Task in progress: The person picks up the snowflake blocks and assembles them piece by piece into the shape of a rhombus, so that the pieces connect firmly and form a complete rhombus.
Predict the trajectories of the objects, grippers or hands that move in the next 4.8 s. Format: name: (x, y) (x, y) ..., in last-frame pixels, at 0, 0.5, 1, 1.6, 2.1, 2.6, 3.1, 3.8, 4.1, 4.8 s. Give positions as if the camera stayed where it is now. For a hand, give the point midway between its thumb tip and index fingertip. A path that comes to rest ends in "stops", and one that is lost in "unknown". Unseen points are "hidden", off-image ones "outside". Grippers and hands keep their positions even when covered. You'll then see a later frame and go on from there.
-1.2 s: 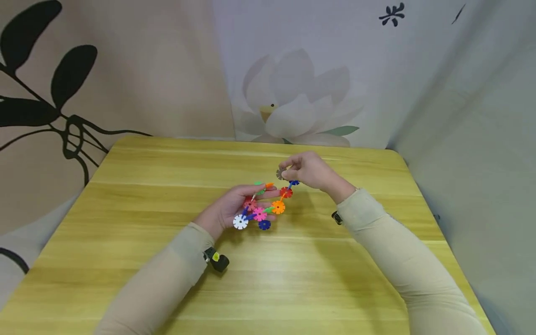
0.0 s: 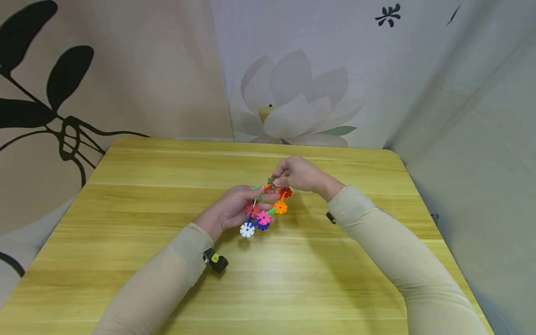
multicolored snowflake block assembly: (266, 207) (267, 207) (247, 193) (235, 184) (258, 201) (261, 204) stops
brown snowflake block: (272, 181) (271, 180) (250, 172) (236, 163) (264, 180) (267, 182) stops
blue snowflake block: (263, 224) (263, 224) (263, 224) (266, 223) (295, 167) (278, 175) (278, 176) (279, 177) stops
left hand: (264, 190) (264, 189) (245, 177) (229, 161) (259, 183) stops
right hand: (269, 183) (268, 183) (283, 165) (258, 226) (289, 169) (274, 174) (274, 175) stops

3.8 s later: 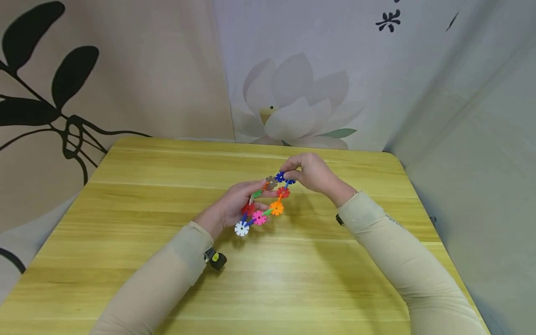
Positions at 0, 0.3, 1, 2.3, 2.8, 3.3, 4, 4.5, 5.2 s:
multicolored snowflake block assembly: (265, 205) (265, 205) (264, 205) (266, 210) (268, 219) (267, 220) (266, 222) stops
brown snowflake block: (271, 182) (271, 182) (270, 185) (270, 190) (269, 196) (270, 199) hidden hidden hidden
blue snowflake block: (281, 177) (280, 177) (279, 180) (279, 184) (276, 190) (276, 193) (275, 192) (276, 193) hidden
left hand: (265, 184) (266, 183) (264, 183) (263, 188) (266, 191) (269, 194) (271, 196) (271, 197) (273, 201)

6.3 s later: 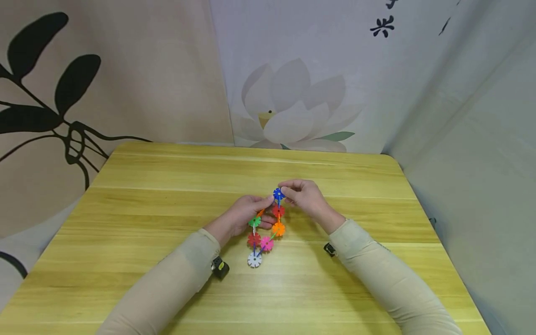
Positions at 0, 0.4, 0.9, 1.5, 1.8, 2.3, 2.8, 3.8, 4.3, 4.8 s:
multicolored snowflake block assembly: (266, 228) (266, 228) (266, 229) (266, 230) (267, 230) (263, 230) (265, 229) (261, 222) (261, 222) (268, 212)
left hand: (271, 203) (270, 203) (270, 203) (270, 204) (270, 204) (269, 204) (269, 204) (243, 195) (240, 212) (248, 205)
right hand: (275, 187) (274, 189) (273, 191) (272, 193) (274, 192) (274, 195) (275, 195) (283, 203) (275, 219) (279, 204)

